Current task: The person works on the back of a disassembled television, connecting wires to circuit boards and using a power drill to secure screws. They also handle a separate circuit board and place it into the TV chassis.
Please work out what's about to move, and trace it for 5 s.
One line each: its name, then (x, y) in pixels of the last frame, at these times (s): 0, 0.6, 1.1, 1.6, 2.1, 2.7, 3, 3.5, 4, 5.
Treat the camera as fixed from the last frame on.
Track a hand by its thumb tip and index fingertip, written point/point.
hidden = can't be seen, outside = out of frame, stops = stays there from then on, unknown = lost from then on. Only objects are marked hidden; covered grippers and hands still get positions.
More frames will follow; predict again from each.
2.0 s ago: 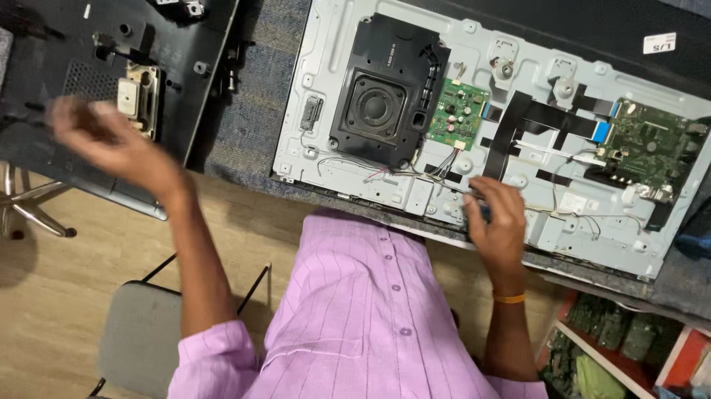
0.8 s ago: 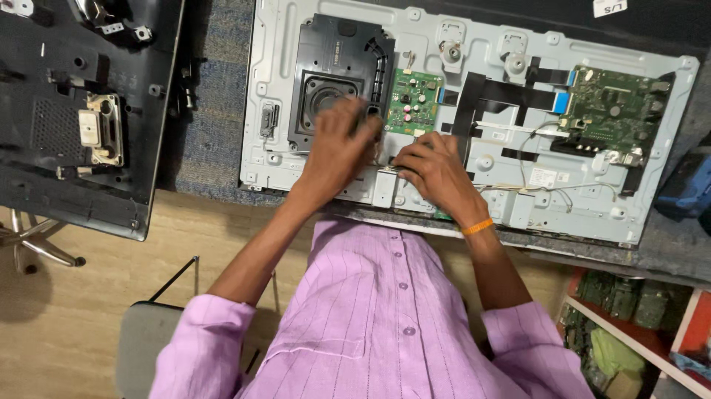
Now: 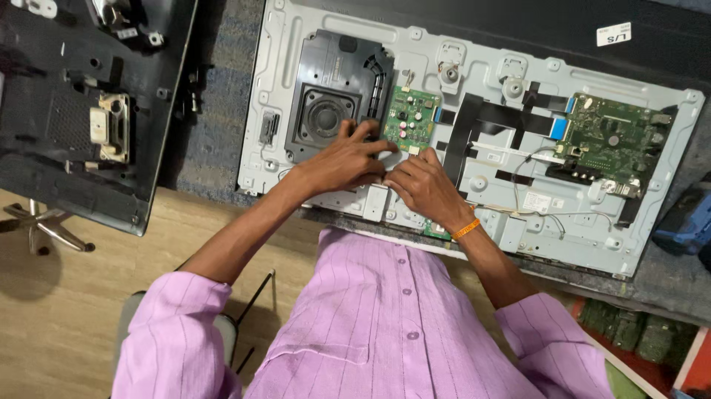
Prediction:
thin wire harness: (384, 181) (382, 184) (381, 186) (381, 185) (379, 189) (379, 191) (380, 189) (379, 191) (381, 192) (405, 184)
left hand: (376, 183)/(380, 174) (369, 189)/(369, 183) (369, 191)/(367, 189) (369, 196)/(364, 191) (366, 199)/(357, 194) (369, 197)/(359, 191) (368, 198)/(362, 191) (368, 197)/(357, 189) (369, 199)/(359, 193) (384, 198)/(381, 187)
right hand: (386, 184)/(393, 182) (385, 191)/(395, 188) (386, 192)/(399, 193) (383, 196)/(395, 194) (383, 201)/(396, 200) (383, 202)/(397, 199) (381, 194)/(395, 194) (382, 200)/(397, 199) (383, 203)/(396, 201) (435, 86)/(434, 73)

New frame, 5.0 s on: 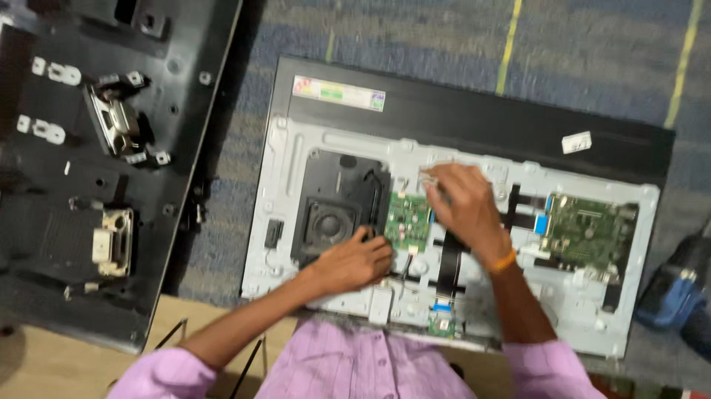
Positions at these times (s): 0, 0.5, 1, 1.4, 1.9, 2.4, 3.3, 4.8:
thin wire harness: (409, 279) (409, 279) (409, 279) (409, 279) (409, 279) (502, 288) (494, 279) (491, 282)
left hand: (386, 280)/(382, 269) (392, 277)/(388, 251) (393, 271)/(389, 250) (389, 234)/(382, 205) (492, 270)/(499, 256) (469, 269)/(472, 263) (472, 267)/(466, 259) (470, 283)/(467, 274)

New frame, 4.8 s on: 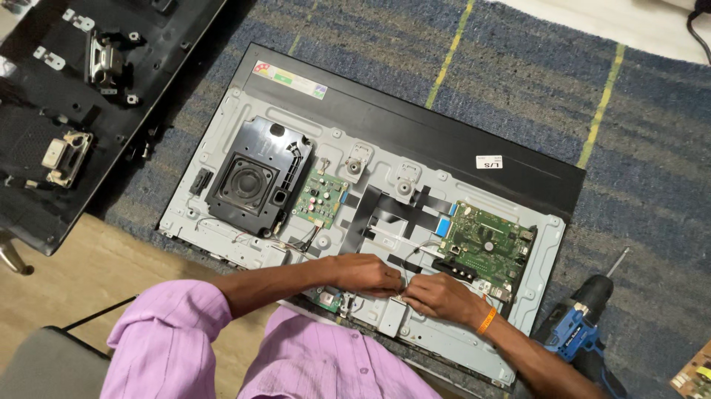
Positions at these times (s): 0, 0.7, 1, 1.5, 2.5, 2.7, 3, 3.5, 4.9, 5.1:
thin wire harness: (402, 293) (404, 293) (404, 294) (405, 296) (407, 280) (399, 274) (367, 287) (325, 289) stops
left hand: (391, 297)/(391, 290) (389, 299)/(388, 291) (389, 296)/(393, 289) (393, 298)/(395, 290) (397, 281)/(394, 273) (393, 266)/(396, 256) (339, 233)/(336, 231) (342, 320)/(338, 310) (309, 276)/(303, 262) (289, 276)/(284, 267)
right hand: (405, 301)/(415, 297) (407, 302)/(417, 299) (407, 299)/(417, 299) (406, 297)/(417, 300) (417, 280)/(418, 278) (419, 269)/(423, 270) (420, 272)/(424, 268) (359, 316)/(355, 297) (401, 264)/(398, 262) (409, 243)/(407, 243)

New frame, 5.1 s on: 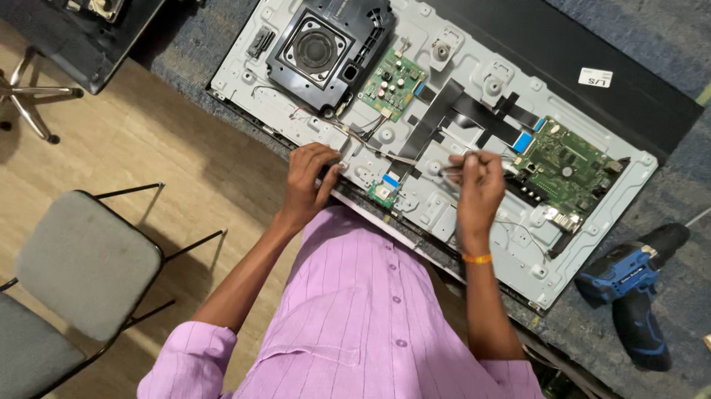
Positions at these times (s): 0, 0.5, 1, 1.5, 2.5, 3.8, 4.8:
blue and black cordless drill: (622, 275) (622, 275) (622, 275) (666, 395) (499, 325) (565, 343) (440, 255)
left hand: (338, 167)/(336, 156) (338, 161)/(336, 148) (330, 144)/(329, 135) (388, 183)/(391, 169) (452, 238)/(453, 242) (427, 196)/(440, 217) (389, 195)/(401, 200)
right hand: (473, 157)/(468, 157) (523, 216)/(532, 202) (598, 320)/(667, 290) (613, 366)/(641, 359) (466, 342)/(506, 312) (511, 378)/(545, 319) (415, 284)/(458, 239)

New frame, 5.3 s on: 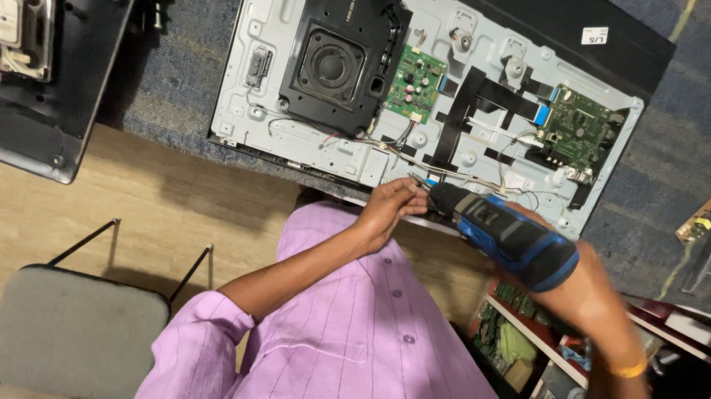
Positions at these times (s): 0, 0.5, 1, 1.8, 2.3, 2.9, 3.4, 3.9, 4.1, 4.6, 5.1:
blue and black cordless drill: (511, 238) (525, 206) (553, 263) (482, 209) (486, 212) (480, 155) (496, 180) (437, 181) (426, 168) (402, 153) (362, 83)
left hand: (413, 187)/(424, 188) (384, 182)/(396, 191) (369, 159)/(391, 172) (379, 165)/(393, 162) (379, 164)/(392, 163) (357, 165)/(371, 169) (335, 142)/(356, 149) (296, 126)/(305, 128) (289, 127)/(303, 127) (308, 126)/(323, 125) (322, 146)/(338, 149)
right hand: (496, 266)/(507, 205) (511, 243)/(517, 181) (506, 287)/(516, 226) (457, 245)/(481, 199) (460, 247)/(482, 198) (462, 199)/(463, 131) (482, 225)/(486, 164) (423, 219)/(426, 162) (406, 207)/(414, 157) (386, 195)/(399, 156) (376, 132)/(363, 82)

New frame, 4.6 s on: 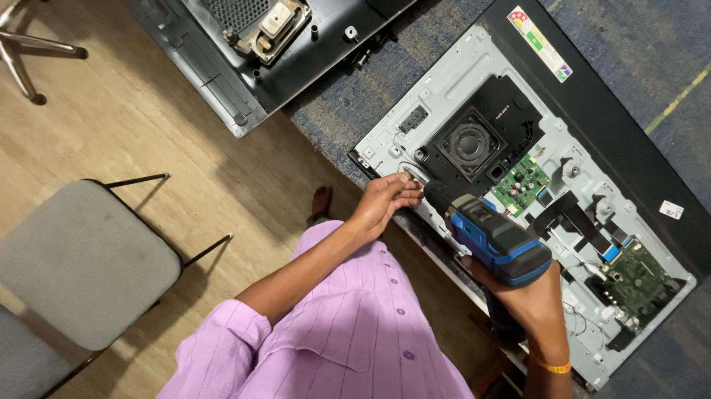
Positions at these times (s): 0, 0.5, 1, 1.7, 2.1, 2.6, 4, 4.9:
blue and black cordless drill: (494, 235) (492, 169) (527, 205) (477, 194) (475, 197) (476, 180) (463, 213) (457, 202)
left hand: (406, 178)/(417, 183) (409, 198)/(419, 206) (397, 173)/(413, 182) (382, 159)/(396, 158) (391, 157)/(401, 159) (394, 160)/(406, 162) (365, 174)/(374, 175) (381, 171)/(390, 175)
right hand: (467, 262)/(488, 236) (488, 210)/(490, 168) (507, 248)/(517, 210) (458, 225)/(474, 189) (454, 227)/(474, 181) (462, 208)/(465, 158) (444, 247)/(461, 194) (443, 235)/(448, 180)

